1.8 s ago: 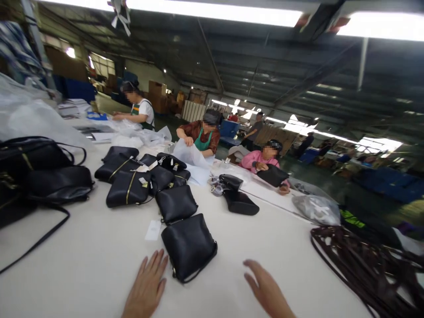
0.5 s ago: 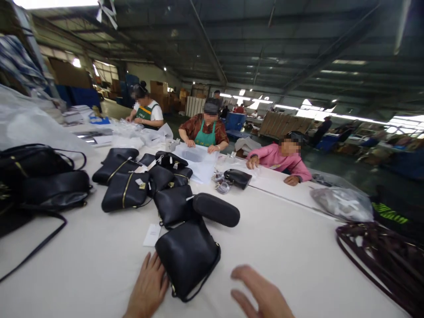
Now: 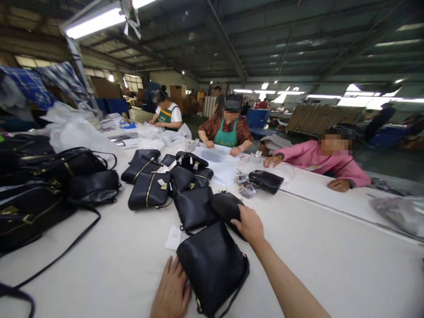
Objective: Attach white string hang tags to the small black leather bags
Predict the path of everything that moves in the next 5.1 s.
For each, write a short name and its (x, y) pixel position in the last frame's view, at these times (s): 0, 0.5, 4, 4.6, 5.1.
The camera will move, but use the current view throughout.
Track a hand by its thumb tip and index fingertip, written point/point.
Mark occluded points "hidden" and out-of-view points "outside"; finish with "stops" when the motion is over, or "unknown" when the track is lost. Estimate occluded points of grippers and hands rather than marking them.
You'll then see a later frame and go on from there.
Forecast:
small black leather bag with gold clasp: (227, 209) (239, 212) outside stops
right hand: (235, 220)/(236, 208) (251, 230)/(250, 225) unknown

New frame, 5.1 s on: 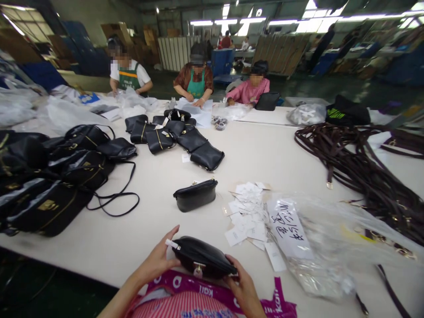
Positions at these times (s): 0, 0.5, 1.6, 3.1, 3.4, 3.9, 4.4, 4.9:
small black leather bag with gold clasp: (203, 259) (200, 252) (209, 249) (209, 245) stops
white string hang tag: (275, 256) (275, 256) hidden outside outside outside outside outside
left hand: (178, 263)/(179, 227) (190, 286)/(192, 251) (192, 253)/(212, 235) (244, 301)/(243, 311) (235, 299)/(236, 311) (238, 300)/(236, 310) (240, 291)/(249, 290) (242, 292)/(246, 277)
right hand: (228, 274)/(225, 257) (218, 232)/(216, 227) (274, 256)/(271, 248) outside/(263, 295) outside (264, 314)/outside (250, 295)/(250, 311) (246, 300)/(238, 303)

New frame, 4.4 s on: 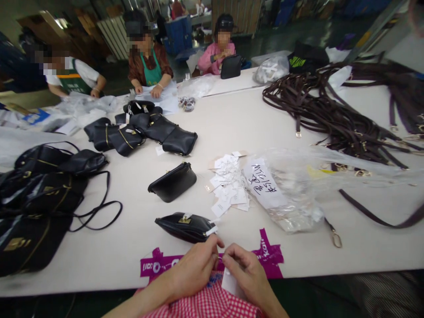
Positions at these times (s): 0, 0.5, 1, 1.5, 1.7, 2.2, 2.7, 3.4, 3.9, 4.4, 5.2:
small black leather bag with gold clasp: (186, 227) (186, 227) (186, 227) (186, 222) (185, 222) (185, 221) (186, 219) (186, 219) (185, 218) (185, 218) (186, 231)
white string hang tag: (231, 282) (229, 284) (226, 289) (221, 269) (221, 270) (218, 266) (216, 264) stops
left hand: (215, 256)/(224, 252) (218, 257)/(222, 242) (212, 244)/(220, 237) (211, 236)/(211, 235) (207, 238)/(210, 238) (208, 239)/(214, 237) (204, 237)/(214, 238) (202, 233)/(213, 237) (206, 233)/(212, 237) (206, 235)/(211, 241) (209, 232)/(206, 237)
right hand: (223, 257)/(227, 269) (222, 262)/(217, 266) (223, 261)/(218, 267) (220, 242)/(217, 247) (220, 241)/(217, 247) (219, 241)/(215, 245) (217, 239)/(214, 243) (214, 236)/(212, 237) (214, 237)/(215, 239) (215, 234)/(214, 234) (208, 238)/(207, 237)

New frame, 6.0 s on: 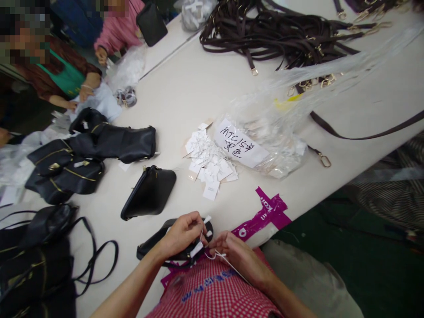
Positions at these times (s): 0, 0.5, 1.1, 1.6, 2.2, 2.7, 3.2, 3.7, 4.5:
white string hang tag: (229, 264) (228, 279) (222, 254) (217, 247) (216, 247) (215, 247) (213, 246) (213, 244) hidden
left hand: (206, 226)/(205, 232) (208, 226)/(204, 232) (212, 243)/(211, 242) (215, 244)/(214, 244) (213, 248)/(213, 242) (211, 250)/(211, 242) (212, 247)/(209, 240) (209, 244)/(209, 244) (206, 236)/(212, 239)
right hand: (223, 241)/(215, 245) (220, 273)/(221, 275) (225, 251)/(223, 259) (218, 243)/(219, 246) (216, 243)/(217, 245) (214, 244)/(215, 247) (213, 242)/(215, 246) (212, 241)/(214, 243) (210, 232)/(211, 239)

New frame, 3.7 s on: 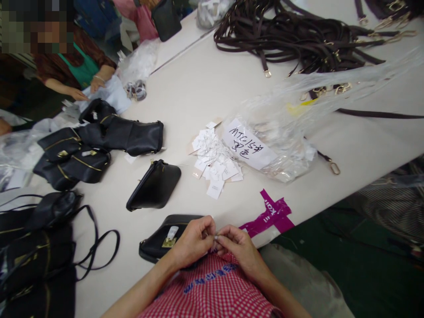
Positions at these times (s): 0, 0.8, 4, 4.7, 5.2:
small black leather bag with gold clasp: (169, 238) (169, 238) (153, 145) (143, 134) (108, 173)
white string hang tag: (216, 240) hidden (160, 157) (123, 153) (95, 150)
right hand: (216, 236)/(217, 239) (213, 229)/(213, 235) (127, 112)/(130, 115) (108, 124)/(102, 118) (95, 128)/(90, 128)

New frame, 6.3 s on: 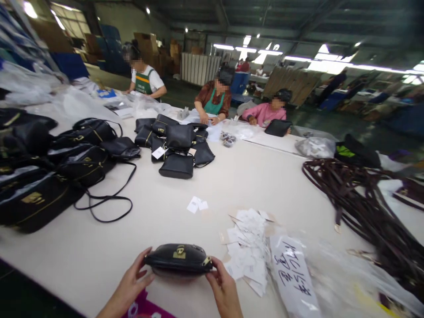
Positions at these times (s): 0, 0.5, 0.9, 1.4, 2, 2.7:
white string hang tag: (202, 205) (202, 205) (202, 205) (201, 206) (267, 252) outside
left hand: (151, 269)/(150, 248) (149, 231)/(152, 225) (180, 215)/(187, 207) (188, 222)/(196, 208) (225, 229)/(234, 219) outside

